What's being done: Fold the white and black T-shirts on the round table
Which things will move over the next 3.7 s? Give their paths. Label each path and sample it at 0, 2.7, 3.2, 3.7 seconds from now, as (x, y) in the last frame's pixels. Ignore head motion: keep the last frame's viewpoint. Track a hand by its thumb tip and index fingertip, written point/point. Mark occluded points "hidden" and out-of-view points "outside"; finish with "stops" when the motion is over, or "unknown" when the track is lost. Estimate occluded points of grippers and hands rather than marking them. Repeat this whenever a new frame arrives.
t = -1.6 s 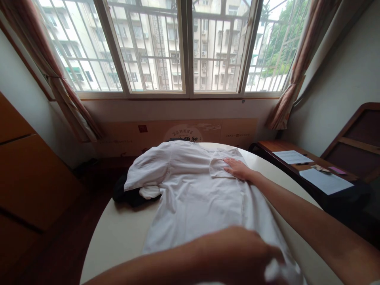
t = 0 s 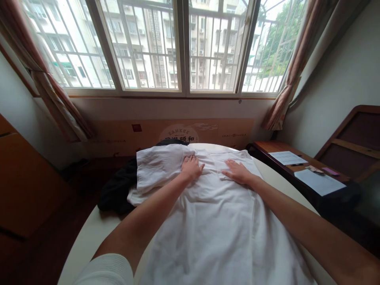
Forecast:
white T-shirt: (214, 210) (217, 212) (213, 205) (207, 203)
left hand: (204, 164)/(198, 158) (234, 270)/(233, 270) (222, 231)/(224, 225) (170, 147)/(169, 145)

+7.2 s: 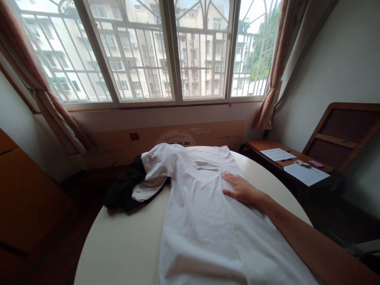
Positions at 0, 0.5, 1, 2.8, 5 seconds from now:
white T-shirt: hidden hidden (208, 210) (208, 199) (204, 209)
right hand: (222, 191)/(222, 176) (222, 191)/(221, 177) (219, 196)/(218, 178) (220, 199)/(229, 206) (220, 204)/(217, 183)

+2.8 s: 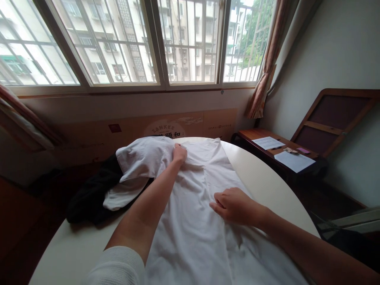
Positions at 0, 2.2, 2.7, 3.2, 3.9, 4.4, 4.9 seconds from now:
white T-shirt: (199, 202) (193, 222) (200, 211) (205, 205) (212, 203) (211, 198) (211, 196)
left hand: (185, 149)/(182, 144) (174, 208)/(175, 206) unknown
right hand: (212, 202)/(223, 209) (212, 208)/(209, 181) (216, 218)/(210, 181) (220, 214)/(212, 181) (227, 171)/(227, 168) (214, 147)/(215, 149) (218, 145)/(216, 147)

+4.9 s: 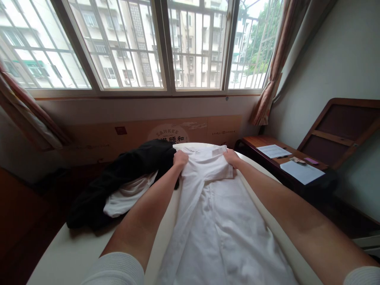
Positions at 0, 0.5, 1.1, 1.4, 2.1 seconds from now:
left hand: (184, 156)/(183, 155) (186, 159)/(182, 157) (183, 158)/(181, 157) (183, 158)/(181, 157) (190, 205)/(174, 216)
right hand: (222, 152)/(221, 154) (222, 157)/(222, 155) (224, 151)/(227, 157) (224, 160)/(226, 162) (228, 170)/(230, 168)

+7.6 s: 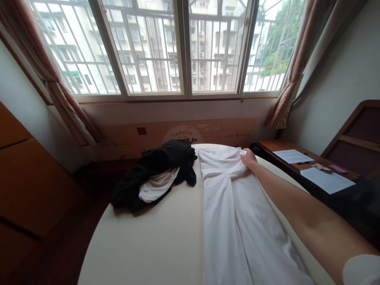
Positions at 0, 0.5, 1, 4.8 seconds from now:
right hand: (242, 154)/(242, 148) (213, 166)/(211, 158) (198, 165)/(199, 158) (230, 178)/(226, 170)

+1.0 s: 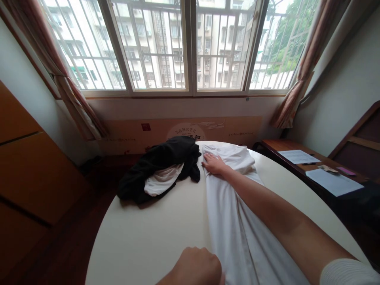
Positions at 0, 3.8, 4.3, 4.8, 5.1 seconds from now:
white T-shirt: (237, 206) hidden hidden (239, 188) (240, 191)
right hand: (202, 162)/(203, 155) (234, 176)/(230, 167) (227, 203)/(219, 186) (267, 159)/(251, 170) (255, 170)/(254, 169)

